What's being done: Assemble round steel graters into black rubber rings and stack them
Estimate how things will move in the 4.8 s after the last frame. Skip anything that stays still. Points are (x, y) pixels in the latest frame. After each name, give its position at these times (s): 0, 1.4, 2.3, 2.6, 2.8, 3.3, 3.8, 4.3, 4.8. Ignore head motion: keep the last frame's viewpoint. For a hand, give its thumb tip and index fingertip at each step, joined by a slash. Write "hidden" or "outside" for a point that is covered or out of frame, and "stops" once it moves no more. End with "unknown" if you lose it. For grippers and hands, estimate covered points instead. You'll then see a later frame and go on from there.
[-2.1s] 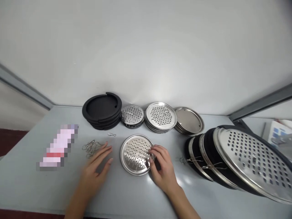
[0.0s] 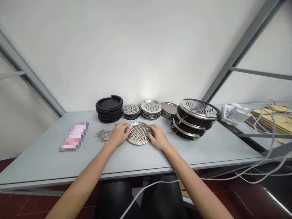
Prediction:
left hand: (131, 128)/(131, 127) (138, 137)/(134, 129) (138, 137)/(134, 129) (138, 136)/(134, 129) (138, 136)/(134, 129) (137, 135)/(134, 129) (137, 135)/(136, 129) (136, 131)/(137, 130) (136, 129)/(135, 134)

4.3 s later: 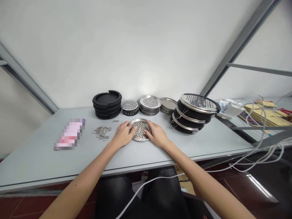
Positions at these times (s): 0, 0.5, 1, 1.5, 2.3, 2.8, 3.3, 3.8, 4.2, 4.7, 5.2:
left hand: (136, 127)/(136, 126) (135, 125)/(134, 130) (133, 124)/(134, 126) (134, 125)/(134, 131) (132, 126)/(133, 131) (131, 123)/(133, 125) (128, 123)/(129, 123) (134, 129)/(133, 120) (134, 128)/(132, 125) stops

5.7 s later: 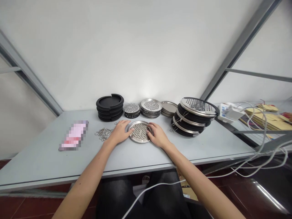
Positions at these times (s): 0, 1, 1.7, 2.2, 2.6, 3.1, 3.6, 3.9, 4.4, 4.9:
round perforated steel grater disc: (140, 131) (140, 132) (142, 132) (141, 132) (141, 131) (142, 139) (142, 139) (142, 139) (141, 140) hidden
round perforated steel grater lid: (151, 105) (151, 105) (151, 105) (149, 104) (152, 97) (143, 120) (142, 125) (141, 129) stops
left hand: (133, 128)/(132, 121) (134, 130)/(134, 126) (134, 129)/(134, 127) (133, 129)/(134, 127) (133, 129)/(133, 120) (137, 134)/(128, 111) (138, 139)/(130, 117) (140, 141)/(134, 121) (139, 140)/(133, 122) (140, 141)/(135, 124)
right hand: (148, 131)/(146, 126) (148, 131)/(146, 127) (152, 113)/(150, 110) (150, 108)/(148, 110) (155, 104)/(151, 104) (157, 116)/(154, 117) (155, 121)/(152, 119) (152, 126)/(150, 122) (150, 128)/(149, 122) (150, 128)/(148, 123)

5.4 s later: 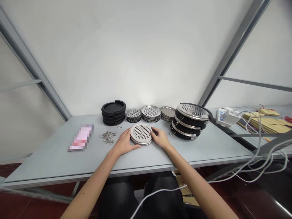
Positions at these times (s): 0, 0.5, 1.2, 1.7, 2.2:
left hand: (140, 146)/(136, 127) (140, 145)/(135, 128) (140, 146)/(135, 128) (140, 145)/(135, 129) (133, 139)/(136, 131)

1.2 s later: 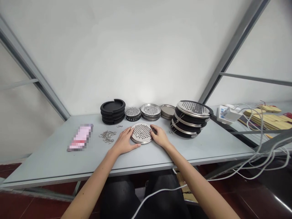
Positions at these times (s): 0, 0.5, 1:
left hand: (139, 145)/(135, 127) (140, 144)/(135, 128) (132, 138)/(136, 130)

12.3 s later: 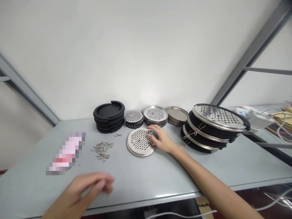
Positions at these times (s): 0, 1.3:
round perforated steel grater lid: (141, 141) (144, 132)
left hand: (109, 168)/(115, 170) (136, 138)/(137, 133)

